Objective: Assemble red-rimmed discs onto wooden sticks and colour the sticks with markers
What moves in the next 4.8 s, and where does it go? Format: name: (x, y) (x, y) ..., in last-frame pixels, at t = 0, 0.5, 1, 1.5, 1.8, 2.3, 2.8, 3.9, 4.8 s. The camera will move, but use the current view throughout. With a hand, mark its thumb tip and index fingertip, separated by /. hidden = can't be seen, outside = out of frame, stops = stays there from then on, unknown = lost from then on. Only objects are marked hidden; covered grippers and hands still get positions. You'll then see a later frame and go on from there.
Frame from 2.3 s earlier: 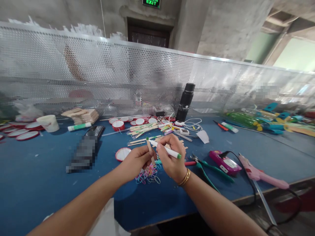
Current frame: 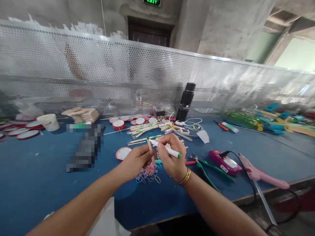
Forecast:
white marker with green end: (165, 148) (165, 149) (166, 147) (165, 148) (166, 148) (165, 148) (166, 147) (167, 147) (166, 141)
right hand: (160, 143)/(160, 147) (160, 144)/(160, 148) (161, 143)/(161, 146) (161, 144)/(160, 147) (161, 144)/(160, 147) (160, 143)/(160, 147) (161, 143)/(160, 146) (162, 142)/(161, 146) (159, 138)/(155, 135)

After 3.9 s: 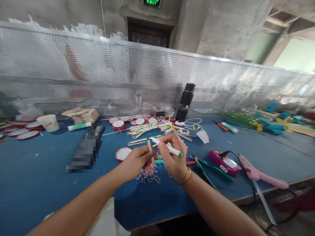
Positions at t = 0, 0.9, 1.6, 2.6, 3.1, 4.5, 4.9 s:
white marker with green end: (167, 147) (165, 141) (166, 143) (164, 141) (162, 137) (167, 209) (165, 197)
green-tipped wooden stick: (151, 150) (149, 149) (140, 138) (134, 130) (118, 145) (113, 174) (69, 189)
white tissue sheet: (106, 220) (106, 220) (106, 220) (106, 220) (106, 220) (106, 220) (96, 226)
left hand: (158, 152)/(154, 160) (155, 148)/(152, 157) (144, 139)/(147, 144) (139, 132)/(142, 136) (125, 146)/(129, 158) (118, 182)/(125, 186) (74, 193)/(79, 194)
right hand: (161, 142)/(161, 146) (158, 139)/(154, 136) (159, 140)/(156, 136) (158, 140)/(155, 136) (155, 136)/(151, 132) (159, 198)/(159, 194) (159, 190)/(158, 185)

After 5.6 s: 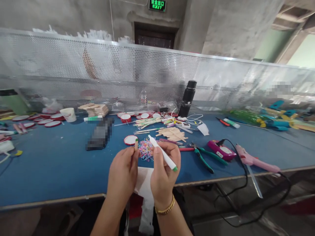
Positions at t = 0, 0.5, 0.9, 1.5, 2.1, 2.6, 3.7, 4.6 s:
white marker with green end: (163, 153) (155, 152) (153, 153) (153, 159) (152, 160) (153, 161) (153, 160) (151, 161)
green-tipped wooden stick: (136, 146) (132, 136) (139, 143) (138, 148) (139, 151) stops
left hand: (137, 152)/(138, 160) (136, 141)/(141, 146) (143, 145)/(144, 152) (141, 151)/(140, 162) (143, 154)/(143, 164) (142, 153)/(145, 162) (142, 153)/(145, 163) (142, 154)/(142, 164)
right hand: (158, 149)/(157, 147) (153, 148)/(152, 147) (149, 148)/(149, 147) (148, 152)/(147, 155) (148, 153)/(147, 157) (149, 154)/(147, 156) (149, 153)/(148, 156) (147, 154)/(145, 157)

